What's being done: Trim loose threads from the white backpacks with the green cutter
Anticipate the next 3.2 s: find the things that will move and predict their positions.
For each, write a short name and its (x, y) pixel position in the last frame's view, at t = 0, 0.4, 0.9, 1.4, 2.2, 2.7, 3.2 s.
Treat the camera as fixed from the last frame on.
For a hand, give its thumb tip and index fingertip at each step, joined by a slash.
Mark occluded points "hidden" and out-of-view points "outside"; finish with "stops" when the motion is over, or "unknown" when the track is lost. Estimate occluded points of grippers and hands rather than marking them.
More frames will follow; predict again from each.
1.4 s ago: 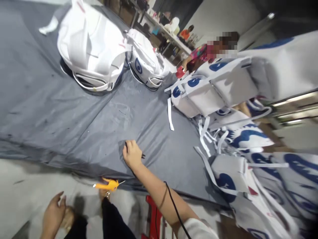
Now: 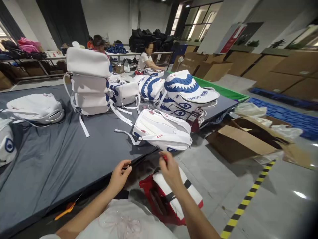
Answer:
white backpack with red strap labels: (162, 130) (162, 130) (163, 133) (159, 143) (163, 146) (163, 145) (161, 144)
red and black thread snips: (163, 157) (214, 139) (173, 113) (177, 128) (164, 126) (155, 124) (153, 125)
left hand: (131, 169)/(131, 163) (145, 148)/(148, 144) (150, 125)/(146, 119) (149, 136)/(144, 128) (150, 126)/(151, 127) stops
right hand: (160, 160)/(158, 155) (204, 135)/(204, 138) (171, 114)/(171, 114) (176, 129)/(174, 131) (184, 128)/(180, 126) (156, 126)/(154, 123) (154, 125)/(152, 124)

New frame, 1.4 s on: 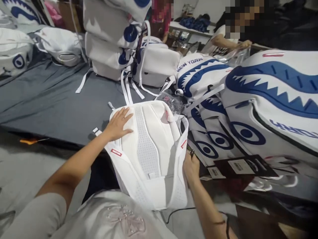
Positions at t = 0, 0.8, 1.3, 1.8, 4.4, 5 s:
white backpack with red strap labels: (148, 153) (148, 159) (147, 158) (145, 154) (156, 149) (156, 149)
red and black thread snips: (192, 154) (169, 134) (155, 121) (151, 120) hidden hidden
left hand: (132, 132)/(134, 116) (145, 119)/(145, 122) (144, 117)/(143, 120) (147, 117)/(144, 120) unknown
right hand: (188, 154)/(182, 154) (201, 161)/(198, 153) (154, 125)/(155, 120) (153, 122)/(152, 119) outside unknown

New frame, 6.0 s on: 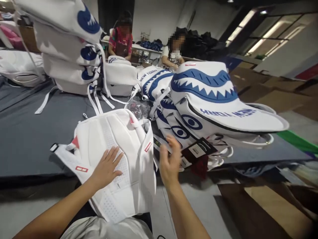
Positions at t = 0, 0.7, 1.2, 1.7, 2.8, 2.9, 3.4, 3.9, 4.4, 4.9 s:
white backpack with red strap labels: (114, 163) (106, 165) (102, 161) (104, 162) (109, 159) (110, 159) (110, 163) (109, 162) (105, 158) (106, 154)
green pen-shaped cutter: (157, 143) (157, 143) (158, 152) (160, 165) (167, 167) (169, 162) (137, 164) (149, 156) (147, 146) (156, 148)
left hand: (123, 170)/(124, 153) (119, 151)/(121, 150) (116, 213)/(108, 209) (116, 141)/(118, 135) (126, 142)/(123, 137) (127, 142)/(124, 137) (115, 132)/(108, 127) (121, 146)/(119, 144) (122, 146)/(121, 148) (129, 146)/(126, 147)
right hand: (157, 152)/(157, 143) (161, 146)/(160, 147) (161, 151)/(161, 152) (156, 166)/(159, 164) (166, 172)/(162, 170) (164, 167)/(160, 163) (139, 166)/(131, 162) (142, 155)/(144, 149) (136, 142)/(138, 143) (145, 144)/(147, 142)

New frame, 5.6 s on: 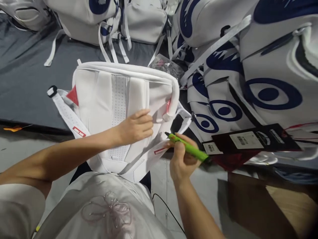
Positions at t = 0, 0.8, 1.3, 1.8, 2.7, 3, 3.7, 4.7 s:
white backpack with red strap labels: (124, 116) (127, 112) (129, 108) (128, 106) (129, 106) (128, 108) (124, 111) (123, 129)
green pen-shaped cutter: (188, 147) (171, 138) (164, 131) (163, 125) (165, 136) (167, 134) (167, 136) (168, 145)
left hand: (150, 129)/(145, 130) (143, 130)/(143, 133) (145, 129)/(146, 131) (146, 129)/(146, 130) (144, 129)/(144, 129) (145, 128)/(144, 129) (143, 128)/(144, 130) (140, 122)/(140, 115)
right hand: (174, 143)/(174, 136) (157, 133)/(156, 133) (152, 128)/(152, 132) (150, 125)/(151, 130) (153, 131)/(154, 130) (154, 131)/(154, 130) (155, 131)/(154, 130) (156, 138)/(159, 127)

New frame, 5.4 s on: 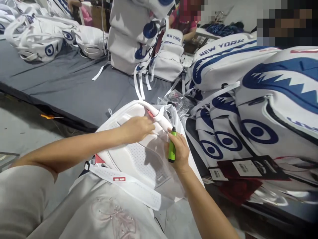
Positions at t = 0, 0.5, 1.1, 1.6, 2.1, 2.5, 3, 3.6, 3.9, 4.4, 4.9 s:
white backpack with red strap labels: (144, 154) (145, 156) (144, 153) (145, 151) (145, 148) (141, 148) (143, 143) (146, 145) stops
green pen-shaped cutter: (172, 145) (156, 150) (165, 139) (164, 137) (165, 136) (164, 136) (164, 136) (161, 134) (159, 133) stops
left hand: (151, 131)/(150, 130) (150, 124)/(164, 108) (153, 126)/(168, 114) (152, 126)/(163, 113) (153, 125)/(165, 113) (155, 127)/(171, 115) (154, 123)/(169, 117) (148, 122)/(163, 111) stops
right hand: (164, 142)/(163, 135) (150, 145)/(152, 139) (158, 139)/(157, 132) (157, 135)/(154, 132) (158, 136)/(155, 132) (158, 136)/(155, 132) (157, 133)/(155, 130) (154, 131)/(152, 128) (153, 130)/(152, 129) stops

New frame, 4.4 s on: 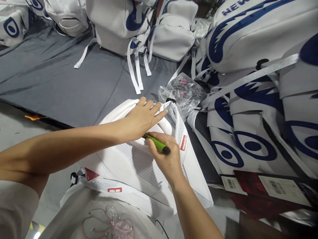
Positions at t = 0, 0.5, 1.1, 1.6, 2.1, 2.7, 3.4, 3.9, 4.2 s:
white backpack with red strap labels: (142, 158) (142, 159) (141, 159) (142, 160) (142, 160) (143, 165) (146, 168) stops
green pen-shaped cutter: (158, 144) (157, 145) (159, 145) (159, 144) (156, 144) (146, 141) (147, 153) (144, 150) (136, 142)
left hand: (146, 123)/(165, 110) (146, 123)/(165, 109) (145, 124)/(166, 109) (146, 124)/(166, 109) (145, 124)/(166, 109) (131, 126)/(157, 105) (123, 120)/(154, 104) (120, 124)/(145, 97) (119, 121)/(146, 98)
right hand: (148, 139)/(147, 136) (149, 139)/(148, 137) (150, 139)/(149, 137) (149, 139)/(148, 136) (148, 139)/(146, 136) (138, 137)/(137, 131) (137, 150)/(134, 144) (138, 150)/(133, 139) (131, 143)/(125, 133)

